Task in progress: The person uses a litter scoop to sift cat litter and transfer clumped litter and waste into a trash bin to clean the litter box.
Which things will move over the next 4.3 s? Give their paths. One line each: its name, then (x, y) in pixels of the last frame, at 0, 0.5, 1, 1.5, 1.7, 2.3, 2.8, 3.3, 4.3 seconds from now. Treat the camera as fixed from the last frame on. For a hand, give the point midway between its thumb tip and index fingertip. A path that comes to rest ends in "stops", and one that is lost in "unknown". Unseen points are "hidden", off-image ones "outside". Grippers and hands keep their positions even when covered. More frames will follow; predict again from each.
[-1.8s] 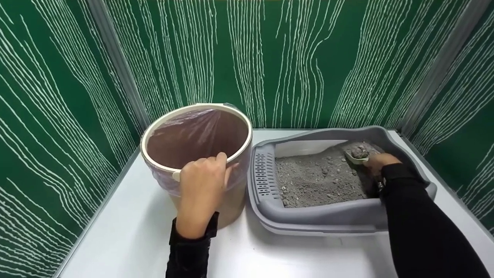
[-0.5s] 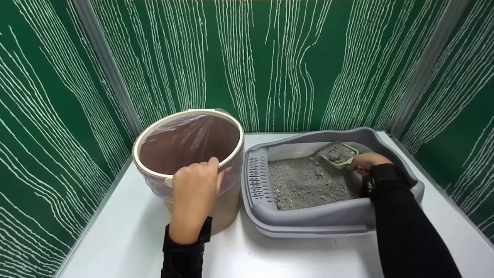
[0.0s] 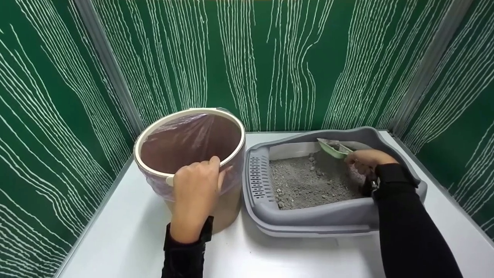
light green litter scoop: (336, 149) (333, 151) (334, 150) (332, 149) (330, 150) (329, 149) (327, 154) (312, 165) (235, 121)
right hand: (359, 162) (357, 164) (360, 165) (358, 163) (351, 162) (351, 161) (352, 166) (346, 172) (268, 124)

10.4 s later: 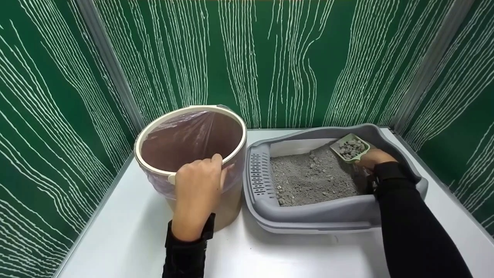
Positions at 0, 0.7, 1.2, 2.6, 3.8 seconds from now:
light green litter scoop: (350, 148) (331, 145) (329, 146) (314, 153) (192, 134)
right hand: (371, 166) (351, 157) (349, 158) (343, 160) (234, 131)

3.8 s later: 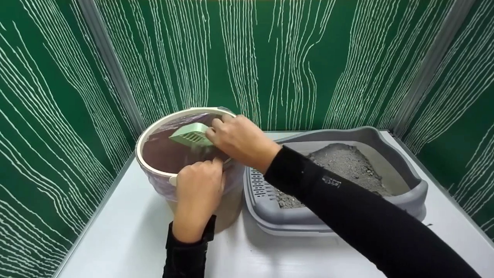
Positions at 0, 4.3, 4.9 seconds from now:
light green litter scoop: (193, 136) hidden (340, 152)

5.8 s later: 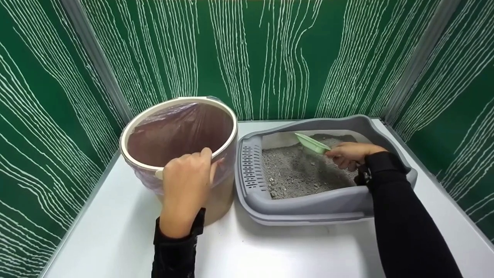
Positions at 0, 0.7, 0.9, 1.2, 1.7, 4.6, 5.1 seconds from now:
light green litter scoop: (314, 144) (315, 145) (313, 134) (278, 93) (205, 108) hidden (315, 143)
right hand: (339, 155) (344, 156) (343, 145) (315, 108) (250, 109) unknown

